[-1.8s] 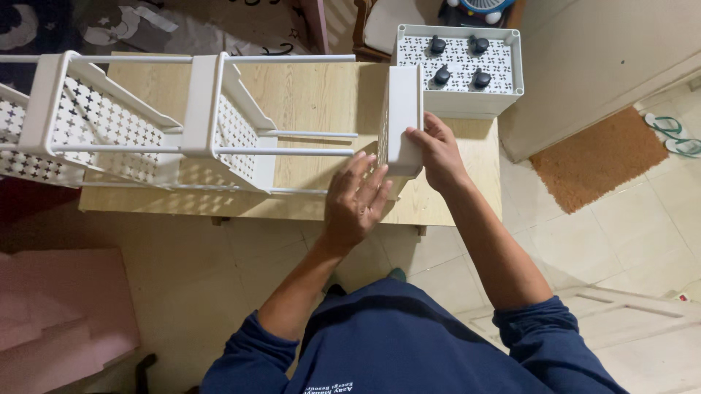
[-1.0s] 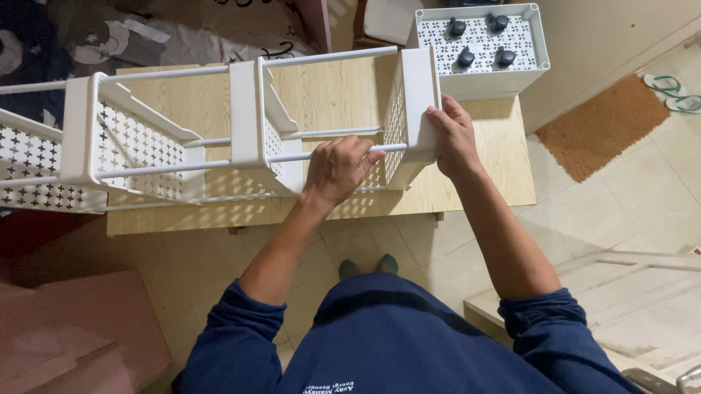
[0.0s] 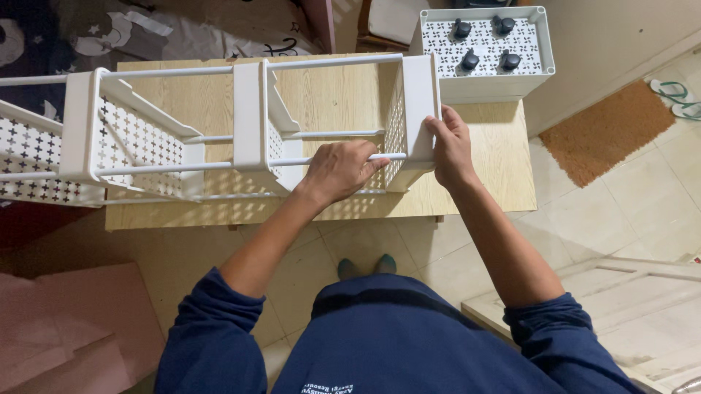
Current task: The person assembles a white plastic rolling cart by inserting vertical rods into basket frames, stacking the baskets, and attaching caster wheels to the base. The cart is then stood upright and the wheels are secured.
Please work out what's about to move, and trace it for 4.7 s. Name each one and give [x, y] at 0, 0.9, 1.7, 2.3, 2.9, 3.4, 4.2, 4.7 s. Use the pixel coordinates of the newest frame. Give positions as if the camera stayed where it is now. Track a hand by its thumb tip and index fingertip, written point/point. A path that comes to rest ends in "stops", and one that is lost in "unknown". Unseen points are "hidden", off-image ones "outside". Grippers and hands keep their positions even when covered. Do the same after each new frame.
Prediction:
white perforated plastic basket: [414, 120] [416, 125] [413, 123] [410, 117] [414, 125] [415, 125] [396, 134] [393, 129]
white tiered rolling cart frame: [181, 134] [177, 137] [169, 137] [169, 136] [172, 154] [177, 134] [199, 135] [198, 141]
left hand: [391, 160]/[369, 160] [382, 165]/[345, 180] [357, 171]/[322, 179] [354, 162]/[316, 174] [361, 124]/[325, 130] [367, 216]/[351, 212] [367, 203]/[346, 209] [366, 200]/[343, 207]
right hand: [431, 118]/[426, 106] [427, 132]/[422, 134] [427, 134]/[419, 137] [426, 161]/[411, 161] [433, 143]/[415, 151] [432, 102]/[411, 114] [399, 132]/[398, 135] [403, 155]/[399, 165]

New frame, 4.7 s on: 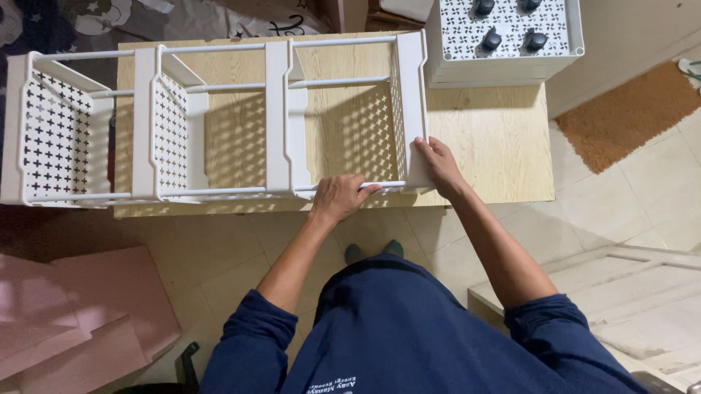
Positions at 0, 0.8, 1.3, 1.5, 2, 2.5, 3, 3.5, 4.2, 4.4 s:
right hand: [419, 139]/[413, 150] [419, 143]/[411, 154] [418, 144]/[411, 155] [420, 145]/[412, 153] [421, 143]/[413, 150] [421, 139]/[413, 150] [418, 144]/[410, 153] [419, 153]/[413, 168] [418, 155]/[413, 159] [419, 157]/[411, 162]

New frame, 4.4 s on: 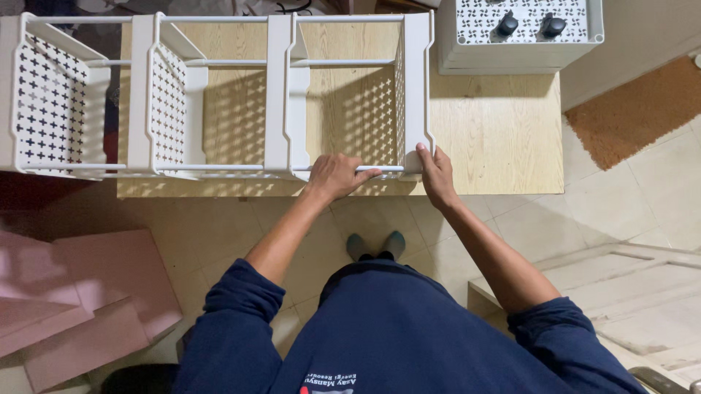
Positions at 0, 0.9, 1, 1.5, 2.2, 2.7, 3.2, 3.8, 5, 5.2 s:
white perforated plastic basket: [414, 95] [441, 122] [444, 125] [446, 96] [443, 77] [438, 79] [435, 75] [435, 74] [430, 72] [429, 68]
white tiered rolling cart frame: [205, 96] [200, 131] [193, 130] [185, 109] [188, 83] stops
left hand: [379, 175]/[352, 179] [403, 134]/[386, 129] [399, 117]/[365, 120] [393, 172]/[359, 174] [393, 144]/[354, 152] [396, 125]/[355, 136] [395, 124]/[354, 139] [396, 121]/[358, 134] [397, 116]/[360, 127] [393, 115]/[355, 127]
right hand: [422, 148]/[415, 153] [457, 160]/[439, 171] [465, 151]/[447, 168] [470, 84]/[452, 105] [469, 99]/[452, 108] [466, 79]/[451, 92] [464, 74]/[449, 88] [459, 76]/[444, 89] [456, 76]/[447, 91] [448, 119]/[430, 124]

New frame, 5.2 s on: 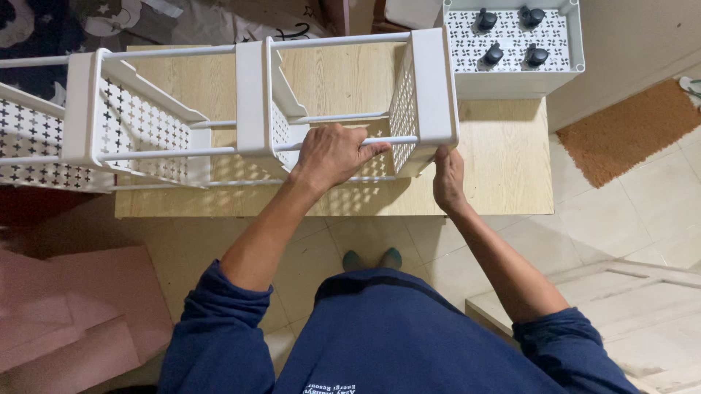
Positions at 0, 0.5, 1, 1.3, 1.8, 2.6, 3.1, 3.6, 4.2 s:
white perforated plastic basket: [424, 101] [426, 121] [419, 127] [414, 123] [407, 114] stops
white tiered rolling cart frame: [188, 118] [182, 145] [190, 150] [196, 133] [207, 116] stops
left hand: [390, 149]/[352, 159] [390, 112]/[352, 122] [386, 202]/[372, 189] [383, 217]/[367, 214] [386, 188]/[360, 191] [386, 184]/[362, 191] [385, 187]/[360, 188] [384, 187]/[357, 194] [373, 187]/[349, 181]
right hand: [443, 150]/[426, 153] [433, 171]/[423, 187] [429, 144]/[420, 168] [424, 133]/[417, 154] [411, 116]/[410, 129] [422, 145]/[412, 156] stops

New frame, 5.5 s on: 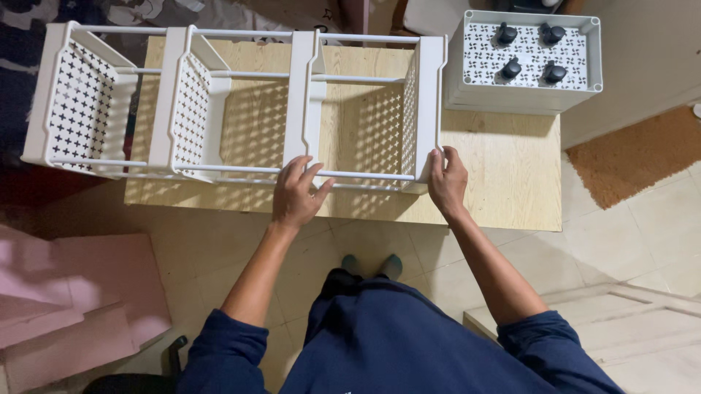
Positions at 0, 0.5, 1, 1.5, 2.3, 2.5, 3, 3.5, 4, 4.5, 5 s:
white perforated plastic basket: [425, 113] [420, 113] [418, 114] [413, 118] [393, 95] [384, 68] [357, 22] [364, 21] outside outside outside
white tiered rolling cart frame: [232, 107] [224, 106] [233, 113] [236, 111] [228, 119] [233, 120] [238, 114] [241, 115] [242, 111] [227, 112] [212, 109]
left hand: [332, 182]/[320, 165] [282, 171]/[272, 152] [217, 143]/[193, 118] [197, 135]/[175, 114] [191, 143]/[179, 137] [200, 154]/[185, 148] [223, 163]/[192, 148] [205, 109]/[169, 73] [188, 106]/[154, 83] [174, 108]/[141, 98] [153, 128]/[147, 115]
right hand: [436, 150]/[440, 149] [446, 149]/[450, 152] [412, 168]/[430, 157] [367, 160]/[381, 151] [309, 145]/[329, 120] [315, 133]/[325, 107] [322, 103]/[335, 81] [321, 143]/[351, 119] [323, 124]/[346, 91] [286, 131]/[315, 103] [271, 167]/[295, 138]

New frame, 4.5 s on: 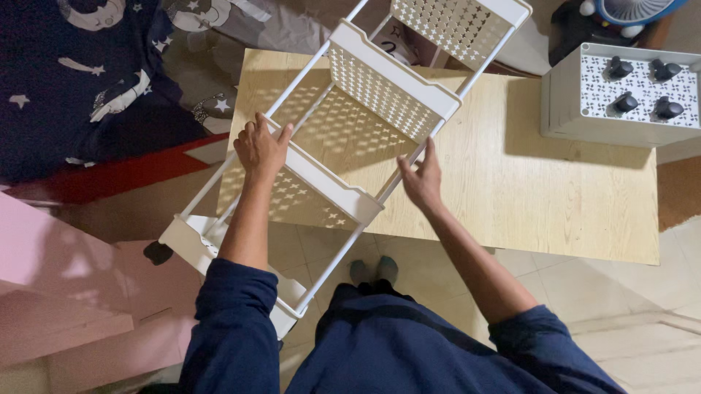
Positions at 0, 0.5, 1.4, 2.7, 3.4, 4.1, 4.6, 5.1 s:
white perforated plastic basket: [458, 20] [448, 15] outside outside outside outside stops
white tiered rolling cart frame: [350, 137] [350, 133] [344, 101] [327, 100] [325, 102] stops
left hand: [290, 127]/[256, 114] [273, 145]/[263, 132] [253, 170]/[254, 152] [251, 180]/[249, 164] [246, 181]/[242, 165] [295, 219]/[288, 193] [359, 259]/[342, 238] [384, 242]/[370, 216]
right hand: [400, 161]/[432, 137] [384, 196]/[413, 169] [389, 195]/[408, 172] [391, 180]/[400, 157] [390, 179]/[400, 161] [402, 202]/[416, 185] [391, 228]/[397, 207] [443, 231]/[453, 211]

